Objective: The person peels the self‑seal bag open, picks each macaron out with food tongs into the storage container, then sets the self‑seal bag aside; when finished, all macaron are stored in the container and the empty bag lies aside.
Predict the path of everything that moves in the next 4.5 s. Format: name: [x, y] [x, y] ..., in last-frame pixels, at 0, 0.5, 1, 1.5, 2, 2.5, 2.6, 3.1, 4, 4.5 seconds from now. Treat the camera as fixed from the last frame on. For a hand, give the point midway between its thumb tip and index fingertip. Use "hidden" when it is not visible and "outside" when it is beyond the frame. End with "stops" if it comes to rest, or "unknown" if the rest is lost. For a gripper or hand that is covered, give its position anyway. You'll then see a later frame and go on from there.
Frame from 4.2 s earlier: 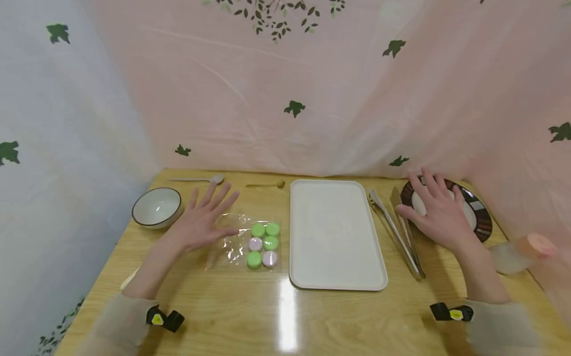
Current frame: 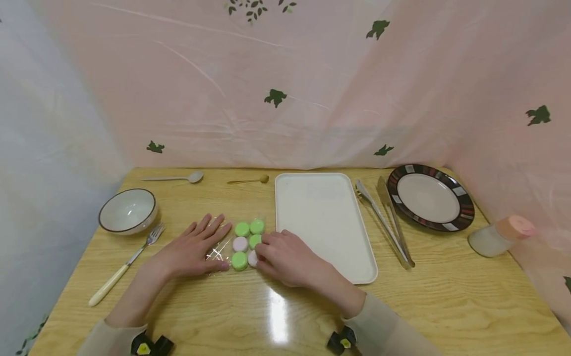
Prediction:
right hand: [260, 263] [266, 259] [264, 254] [266, 253] [271, 248] [264, 244] [265, 242] [265, 239] [266, 231] [272, 230]

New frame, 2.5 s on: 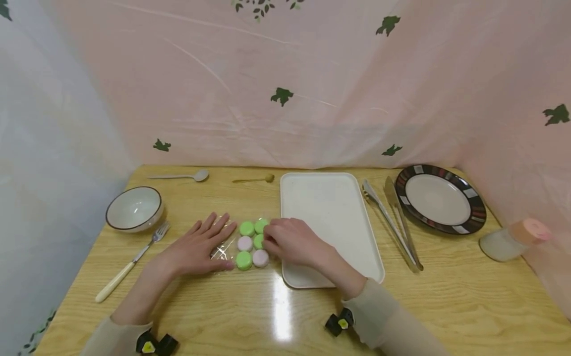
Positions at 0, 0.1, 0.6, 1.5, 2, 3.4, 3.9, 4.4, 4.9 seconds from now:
right hand: [269, 244] [270, 242] [270, 239] [271, 231] [277, 230] [371, 205] [390, 210] stops

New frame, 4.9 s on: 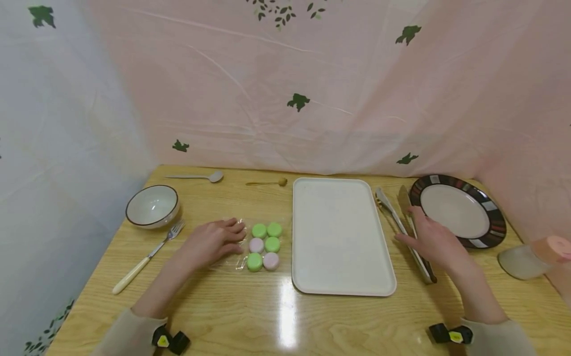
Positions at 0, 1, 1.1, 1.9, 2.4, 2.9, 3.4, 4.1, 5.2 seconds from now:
clear self-seal plastic bag: [248, 246] [249, 246] [249, 246] [251, 247] [250, 245] [248, 242] [243, 241] [241, 239] [236, 235]
metal food tongs: [408, 235] [409, 235] [409, 235] [417, 227] [406, 213] [360, 205] [331, 204] [328, 216] [320, 233]
green macaron: [272, 244] [272, 244] [272, 244] [272, 245] [270, 244] [267, 242] [262, 240] [262, 240] [256, 236]
green macaron: [274, 229] [274, 229] [274, 229] [275, 230] [272, 229] [272, 228] [265, 226] [265, 226] [259, 222]
left hand: [247, 241] [246, 242] [245, 241] [243, 232] [248, 227] [246, 221] [238, 225] [234, 222] [228, 217]
right hand: [402, 222] [402, 221] [403, 220] [413, 208] [405, 205] [361, 206] [330, 207] [330, 221] [319, 242]

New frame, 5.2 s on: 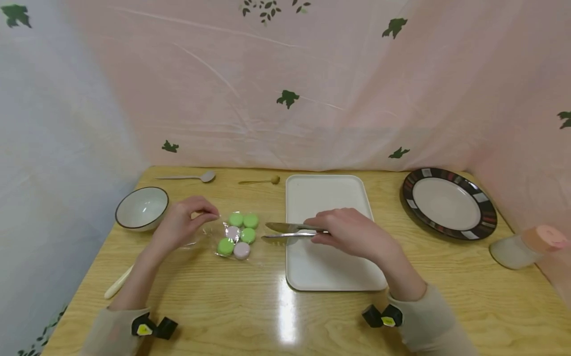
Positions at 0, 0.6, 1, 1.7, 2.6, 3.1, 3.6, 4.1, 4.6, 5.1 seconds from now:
metal food tongs: [310, 231] [302, 234] [302, 231] [300, 230] [292, 235] [297, 232] [300, 232] [295, 232] [295, 235] [287, 232]
right hand: [311, 240] [303, 243] [300, 238] [299, 237] [291, 240] [296, 239] [299, 239] [294, 241] [298, 247] [290, 240]

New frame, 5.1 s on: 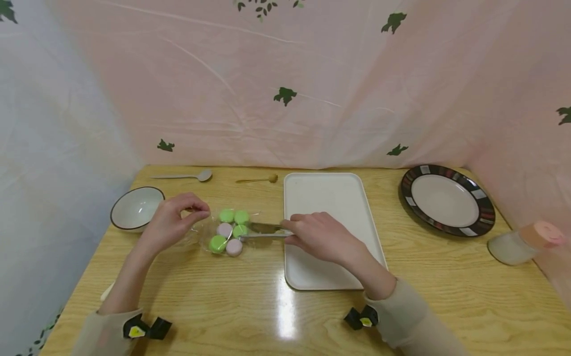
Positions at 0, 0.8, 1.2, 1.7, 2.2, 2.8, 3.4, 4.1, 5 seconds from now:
metal food tongs: [285, 231] [278, 227] [279, 228] [298, 222] [340, 193] [344, 187] [346, 189] [346, 189] [302, 224]
green macaron: [240, 231] [239, 231] [239, 232] [258, 224] [301, 192] [307, 188] stops
right hand: [288, 239] [283, 236] [283, 236] [302, 231] [340, 201] [346, 196] [346, 197] [346, 196] [306, 232]

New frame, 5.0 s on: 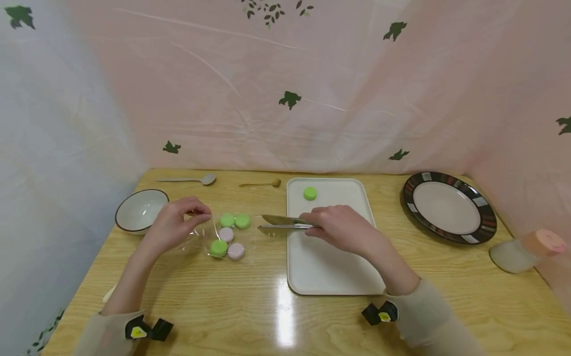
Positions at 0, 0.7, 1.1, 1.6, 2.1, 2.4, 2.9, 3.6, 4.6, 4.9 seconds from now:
metal food tongs: [303, 223] [291, 230] [288, 235] [295, 235] [287, 231] [289, 224] [284, 220] [278, 217] [291, 220] [316, 213]
green macaron: [243, 222] [243, 222] [243, 222] [243, 222] [243, 222] [243, 222] [242, 218] [241, 219] [251, 220] [274, 212]
right hand: [307, 231] [294, 238] [291, 241] [300, 245] [291, 239] [289, 234] [286, 227] [281, 225] [293, 227] [318, 221]

